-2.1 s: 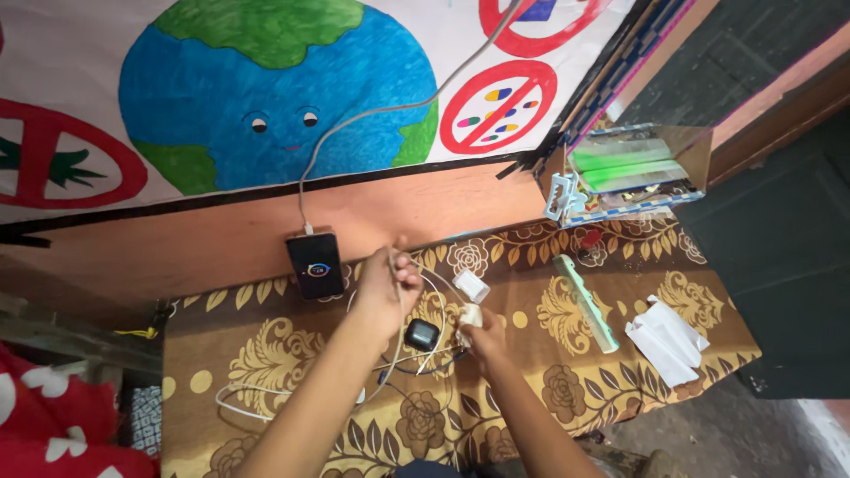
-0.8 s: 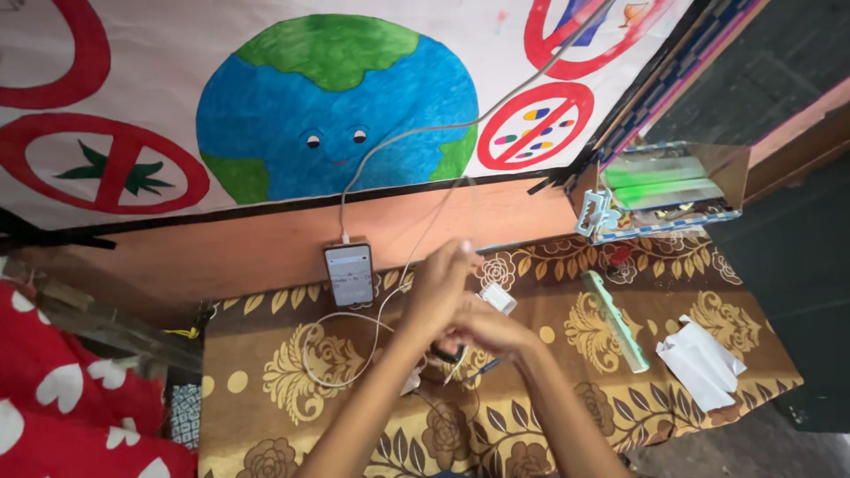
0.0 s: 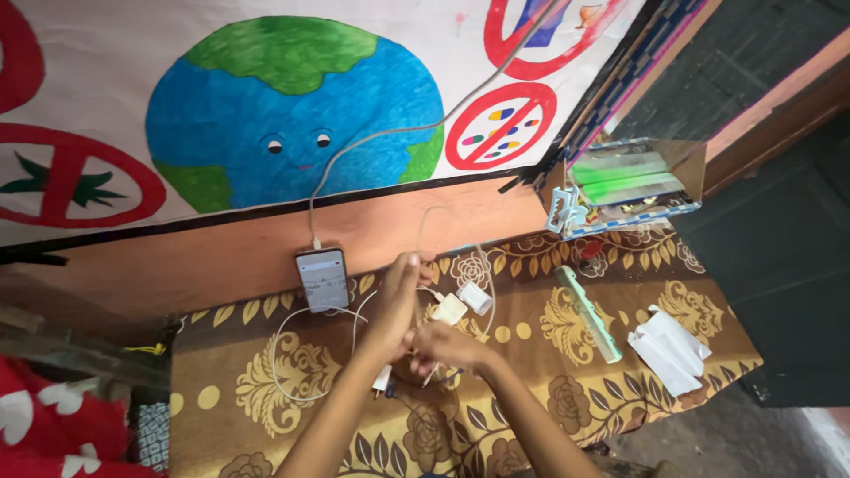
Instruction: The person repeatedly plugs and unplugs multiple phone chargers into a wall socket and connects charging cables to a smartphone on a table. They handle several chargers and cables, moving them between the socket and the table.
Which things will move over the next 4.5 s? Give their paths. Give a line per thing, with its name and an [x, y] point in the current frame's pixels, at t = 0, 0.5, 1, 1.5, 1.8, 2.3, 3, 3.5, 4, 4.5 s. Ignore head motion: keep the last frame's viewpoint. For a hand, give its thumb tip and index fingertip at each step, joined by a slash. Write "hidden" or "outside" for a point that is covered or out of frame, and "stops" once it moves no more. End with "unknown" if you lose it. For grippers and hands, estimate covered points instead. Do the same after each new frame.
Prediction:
black earbuds case: [428, 348] [428, 348] [428, 348] [434, 355] [423, 338] [408, 311] [399, 294] [390, 302] [381, 311] [420, 331]
left hand: [413, 266]/[425, 279] [436, 396]/[439, 388] [416, 368]/[421, 363] [431, 366]/[422, 339] [426, 349]/[421, 328] [405, 315]/[407, 292] [368, 280]/[411, 269] [393, 301]/[392, 291] [375, 312]/[372, 303] [424, 337]/[419, 319]
right hand: [408, 340]/[406, 356] [514, 269]/[503, 276] [467, 306]/[462, 303] [452, 340]/[451, 335] [447, 320]/[444, 320] [431, 291]/[431, 292] [421, 276]/[423, 278] [443, 289]/[429, 306] [438, 334]/[448, 304] [433, 337]/[447, 307]

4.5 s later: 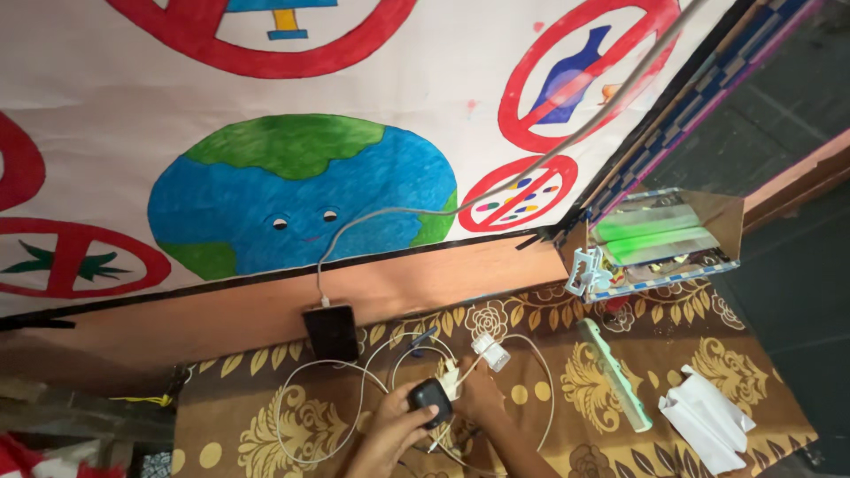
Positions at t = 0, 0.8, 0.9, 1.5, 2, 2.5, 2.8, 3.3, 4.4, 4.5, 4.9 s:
cream charger with cable: [450, 381] [436, 321] [438, 327] [394, 320] [405, 338] [492, 230] [522, 205] hidden hidden hidden hidden
black earbuds case: [429, 402] [419, 383] [413, 381] [383, 365] [372, 351] [401, 343] [407, 354] hidden hidden hidden hidden
left hand: [432, 410]/[428, 386] [412, 348]/[424, 346] [403, 338]/[421, 338] [370, 306]/[371, 304] [446, 371]/[392, 293] [407, 351]/[401, 316] [423, 365]/[407, 343] [472, 380]/[466, 359] unknown
right hand: [443, 401]/[459, 367] [441, 338]/[437, 311] [439, 341]/[434, 309] outside/[386, 460] [459, 339]/[424, 310] [524, 252]/[527, 158] [635, 280]/[607, 29] unknown

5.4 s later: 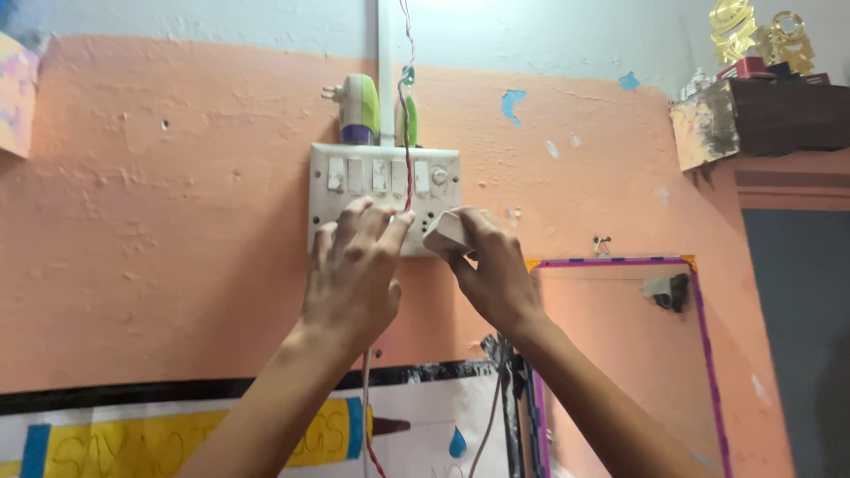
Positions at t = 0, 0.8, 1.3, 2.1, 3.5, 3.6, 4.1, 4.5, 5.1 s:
cream charger with cable: [448, 232] [437, 209] [424, 222] [417, 243] [408, 218] [406, 219] [420, 232] [420, 232] hidden
left hand: [381, 278]/[404, 212] [395, 281]/[405, 207] [403, 268]/[395, 214] [410, 266]/[398, 221] [394, 289]/[375, 217] [389, 313]/[369, 237] [378, 362]/[346, 287] [358, 395]/[337, 312] outside
right hand: [447, 249]/[449, 220] [442, 226]/[431, 191] [437, 235]/[427, 198] [420, 258]/[426, 189] [413, 269]/[419, 201] [416, 265]/[419, 207] [382, 244]/[387, 210] [329, 363]/[332, 306] outside

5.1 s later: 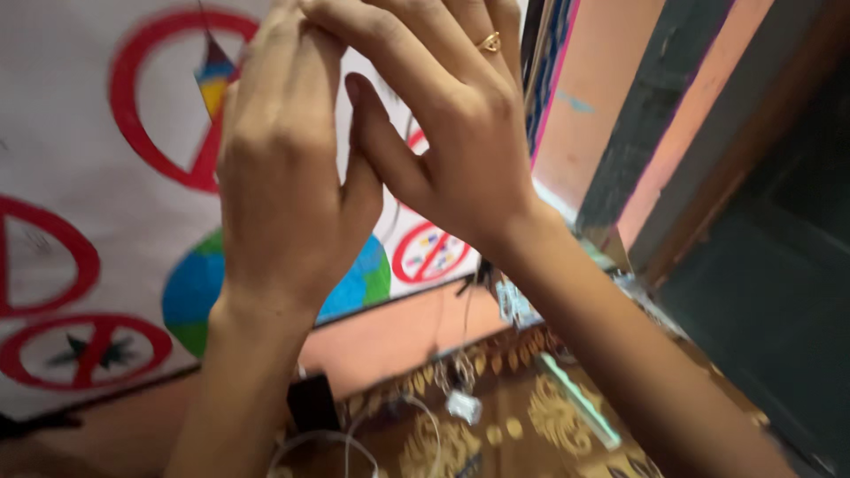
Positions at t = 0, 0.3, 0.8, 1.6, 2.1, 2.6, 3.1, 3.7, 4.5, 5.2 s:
white charger with cable: hidden outside outside outside outside outside [347, 468] [332, 467] outside [225, 369]
left hand: [356, 113]/[336, 19] [336, 258]/[341, 232] [349, 374]/[353, 357] [378, 449]/[339, 447] [369, 457]/[355, 456] [367, 452]/[358, 466] [336, 434]/[347, 440] [349, 460]/[346, 466] [213, 474]/[247, 462] [170, 292]/[163, 212]
right hand: [374, 93]/[337, 20] [358, 257]/[333, 230] [355, 372]/[346, 351] [400, 471]/[395, 447] [415, 466]/[413, 449] [408, 464]/[400, 449] outside/[391, 456] [390, 372]/[364, 377] [305, 468]/[288, 476] [191, 303]/[154, 275]

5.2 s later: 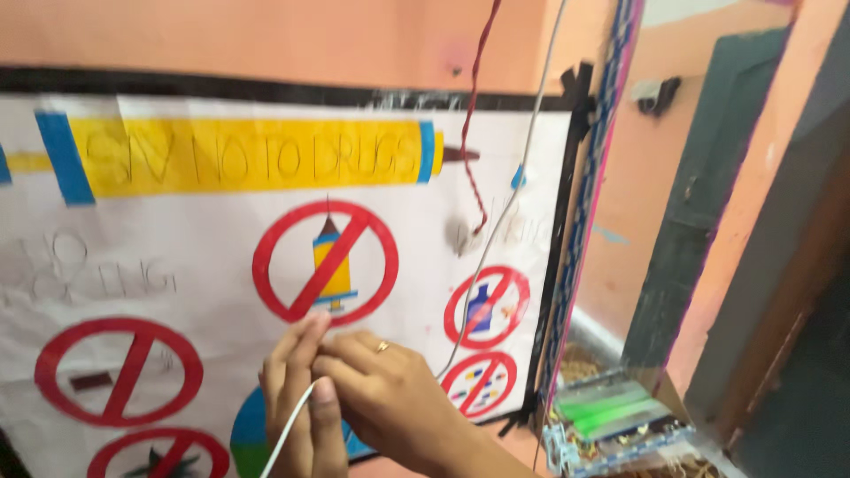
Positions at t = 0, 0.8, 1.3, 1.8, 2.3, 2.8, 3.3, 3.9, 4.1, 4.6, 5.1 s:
white charger with cable: [331, 466] outside outside outside outside outside outside outside outside hidden hidden
left hand: [320, 381]/[317, 328] outside outside outside outside outside outside [393, 291]/[389, 265] [333, 356]/[328, 337] outside outside
right hand: [327, 390]/[313, 369] outside outside outside outside outside outside [398, 247]/[415, 207] [333, 347]/[339, 308] outside outside

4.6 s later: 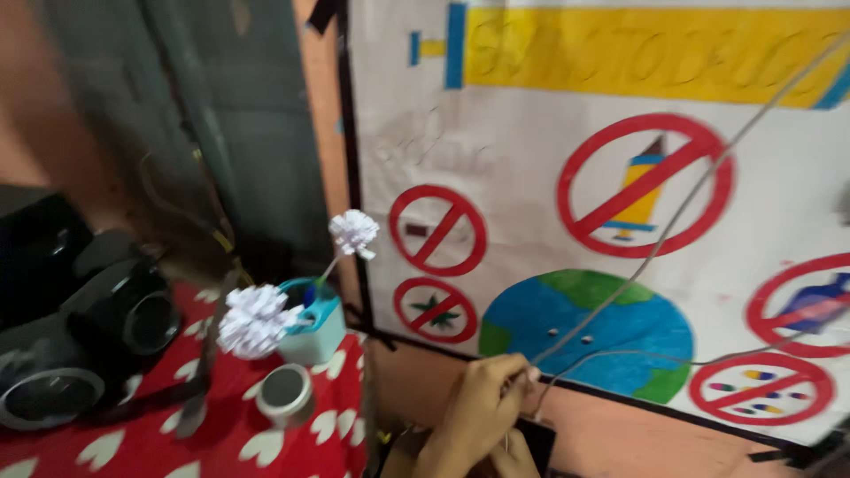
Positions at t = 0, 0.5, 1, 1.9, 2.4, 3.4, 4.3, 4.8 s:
small round white speaker: [284, 394] [284, 394] [284, 394] [269, 373] [275, 374] [278, 376] [278, 387] [278, 387]
left hand: [529, 375]/[520, 378] [408, 334]/[413, 342] [358, 383]/[363, 370] [281, 389]/[278, 373] [281, 387]/[280, 369] [299, 378]/[278, 363] [277, 396]/[267, 385] [466, 362]/[465, 326]
right hand: [482, 432]/[470, 422] outside [424, 450]/[417, 471] [332, 351]/[328, 360] [328, 364]/[321, 369] [321, 355]/[314, 363] [337, 392]/[349, 396] [500, 367]/[492, 368]

